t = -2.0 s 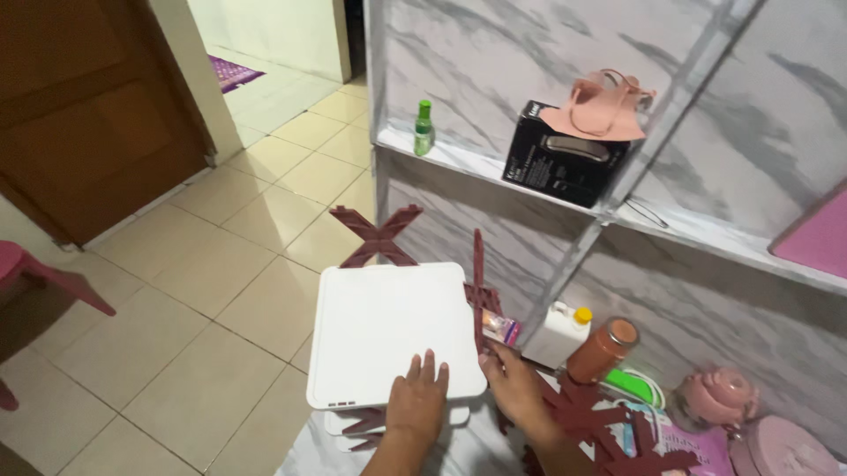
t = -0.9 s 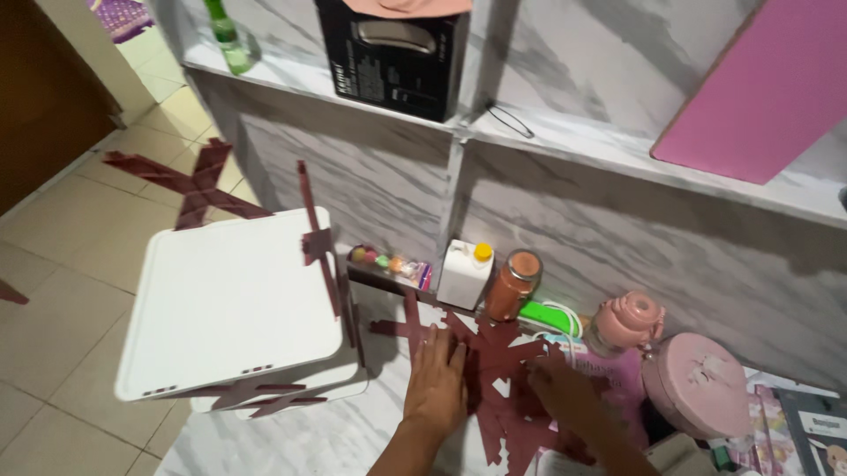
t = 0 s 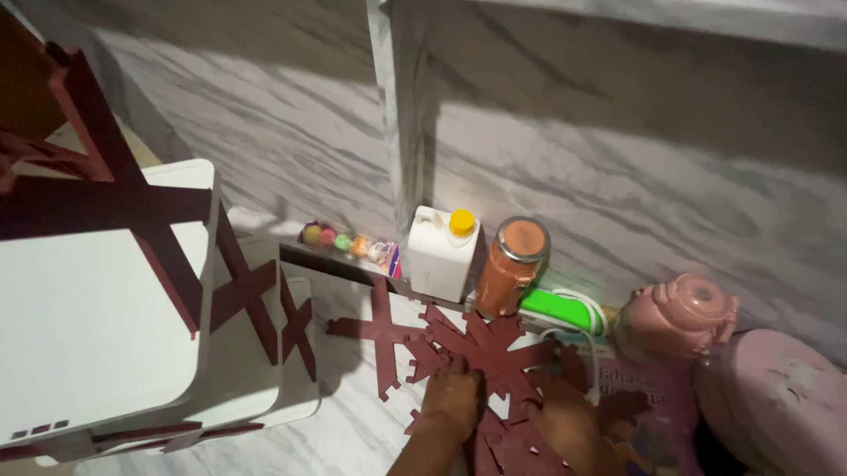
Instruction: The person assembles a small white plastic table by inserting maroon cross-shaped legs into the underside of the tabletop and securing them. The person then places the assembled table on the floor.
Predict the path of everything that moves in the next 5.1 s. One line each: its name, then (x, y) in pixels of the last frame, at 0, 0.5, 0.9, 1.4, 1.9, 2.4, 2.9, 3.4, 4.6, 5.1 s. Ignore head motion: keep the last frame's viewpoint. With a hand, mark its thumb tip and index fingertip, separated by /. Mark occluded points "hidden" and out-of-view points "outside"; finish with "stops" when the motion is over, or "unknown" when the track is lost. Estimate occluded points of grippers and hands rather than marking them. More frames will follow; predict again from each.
maroon cross-shaped leg: (498, 361) (503, 366) (497, 347) (497, 298) (473, 223) outside hidden hidden outside outside
left hand: (469, 395)/(476, 381) (466, 405)/(470, 380) (463, 398)/(457, 368) (443, 385)/(434, 345) (377, 358)/(370, 313) unknown
right hand: (531, 407)/(534, 375) (529, 417)/(528, 369) (531, 400)/(535, 373) (561, 377)/(543, 329) (568, 342)/(556, 262) unknown

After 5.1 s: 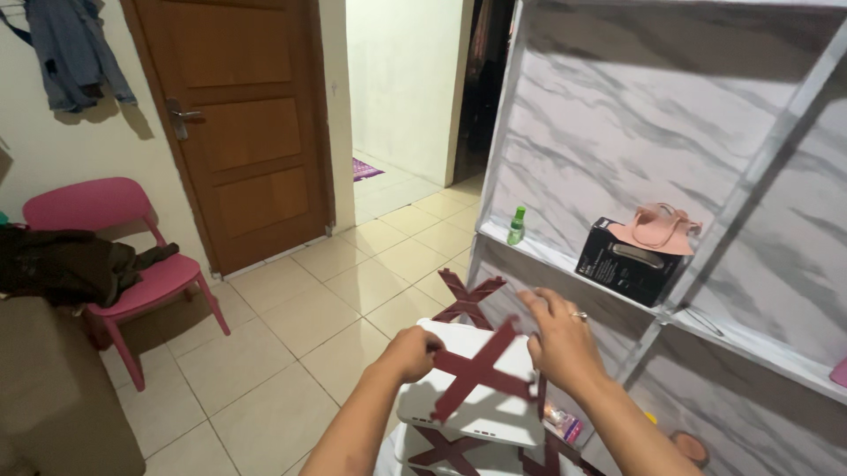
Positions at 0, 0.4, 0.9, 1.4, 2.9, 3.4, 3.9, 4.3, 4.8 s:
maroon cross-shaped leg: (476, 370) (466, 372) (471, 371) (460, 385) (467, 402) (469, 401) (465, 402) (466, 404) (468, 412)
left hand: (432, 355)/(442, 350) (458, 342)/(471, 341) (416, 365)/(411, 340) (414, 417)/(424, 406) (418, 420)/(423, 420) (437, 424)/(439, 419) (436, 425)/(442, 414) (433, 424)/(441, 417) (437, 428)/(437, 423)
right hand: (537, 340)/(524, 294) (510, 379)/(495, 366) (508, 404)/(501, 392) (491, 421)/(484, 402) (492, 432)/(488, 416) (498, 437)/(493, 425) (497, 438)/(488, 424) (494, 440)/(487, 426) (495, 447)/(497, 433)

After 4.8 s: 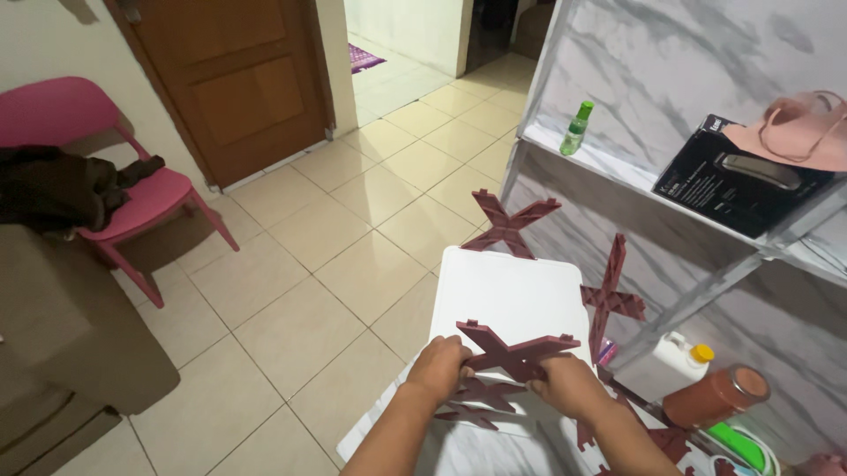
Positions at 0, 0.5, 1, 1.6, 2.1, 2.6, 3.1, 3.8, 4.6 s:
white tiered rack with maroon cross legs: (510, 320) (509, 316) (513, 319) (493, 324) (479, 317) (498, 324) (479, 327) stops
maroon cross-shaped leg: (507, 358) (503, 357) (534, 367) (538, 365) (558, 341) (590, 350) (589, 340) (564, 325) (564, 325)
left hand: (469, 370)/(467, 365) (465, 371)/(465, 365) (500, 393)/(498, 388) (511, 405)/(507, 393) (529, 382)/(530, 380) (573, 395)/(563, 389) (592, 428)/(589, 410) outside outside
right hand: (533, 387)/(534, 371) (524, 384)/(527, 374) (557, 384)/(558, 368) (553, 387)/(554, 372) (583, 374)/(577, 339) (628, 414)/(623, 385) (671, 418)/(662, 400) outside outside

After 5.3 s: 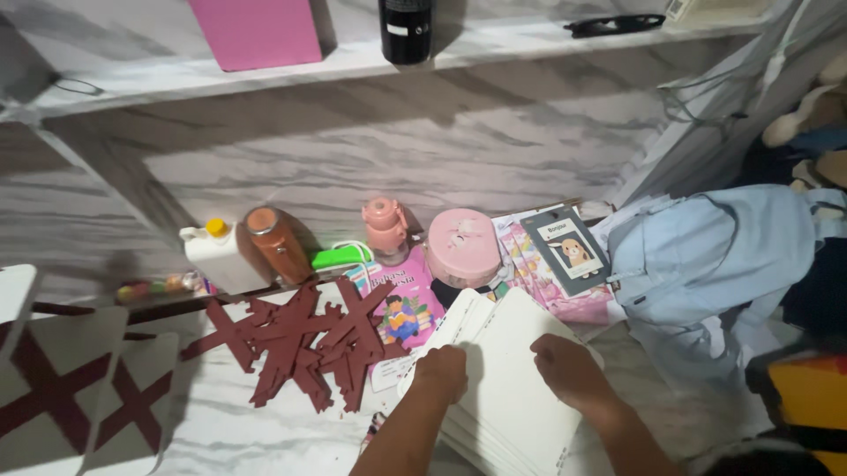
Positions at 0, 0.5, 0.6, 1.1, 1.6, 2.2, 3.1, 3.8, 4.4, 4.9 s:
white square tabletop panel: (516, 383) (523, 379) (524, 376) (523, 361) (519, 340) (377, 322) (1, 306) outside outside outside
left hand: (460, 379)/(454, 368) (460, 382)/(460, 350) (464, 377)/(461, 354) (468, 332)/(467, 323) (432, 312)/(442, 297) (275, 330)/(264, 320) outside outside unknown
right hand: (540, 357)/(538, 351) (535, 361)/(533, 355) (540, 361)/(537, 356) (559, 352)/(557, 345) (580, 306)/(629, 253) (435, 256)/(448, 234) (159, 215)/(216, 156) outside outside outside

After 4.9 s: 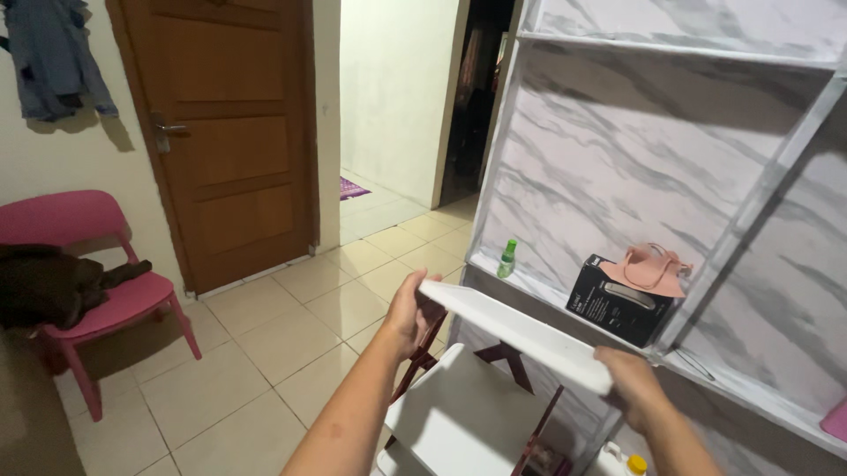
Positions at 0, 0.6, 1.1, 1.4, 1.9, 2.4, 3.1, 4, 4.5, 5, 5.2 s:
white square tabletop panel: (516, 336) (481, 361) (484, 366) (487, 367) (478, 357) (488, 359) (493, 356) stops
left hand: (422, 271)/(441, 277) (414, 325)/(413, 313) (417, 333)/(420, 324) (441, 342)/(443, 326) (559, 431)/(546, 376) (547, 434)/(548, 397) stops
right hand: (598, 352)/(590, 355) (551, 372)/(572, 357) (555, 381)/(575, 364) (572, 385)/(578, 380) (549, 421)/(557, 392) (551, 413)/(551, 399) stops

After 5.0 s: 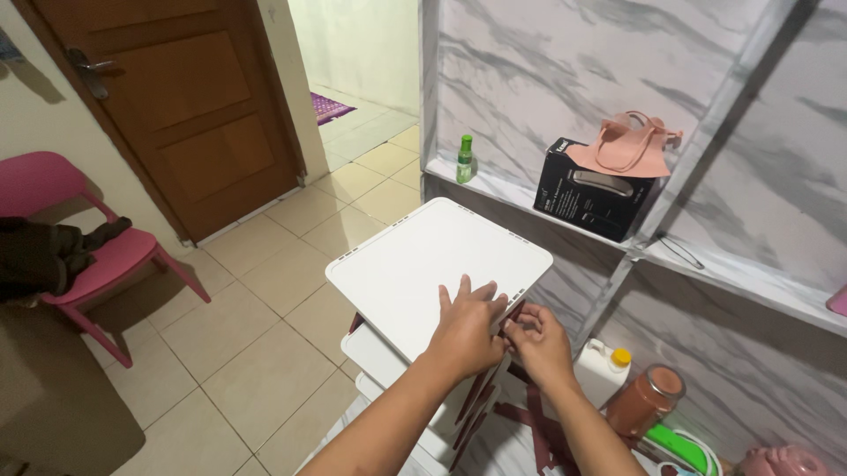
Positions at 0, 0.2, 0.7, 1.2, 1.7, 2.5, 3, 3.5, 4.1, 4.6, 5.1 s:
left hand: (500, 346)/(502, 301) (496, 345)/(503, 302) (498, 341)/(517, 294) (498, 340)/(519, 295) (496, 338)/(520, 295) (499, 341)/(518, 303) (497, 349)/(515, 305) (422, 314)/(389, 273) (451, 350)/(437, 346) (453, 353)/(438, 348) (455, 356)/(436, 354)
right hand: (508, 323)/(517, 309) (507, 323)/(516, 309) (508, 324)/(520, 308) (509, 327)/(518, 304) (507, 322)/(519, 304) (508, 328)/(520, 308) (506, 330)/(515, 310) (504, 354)/(517, 335) (469, 374)/(479, 347) stops

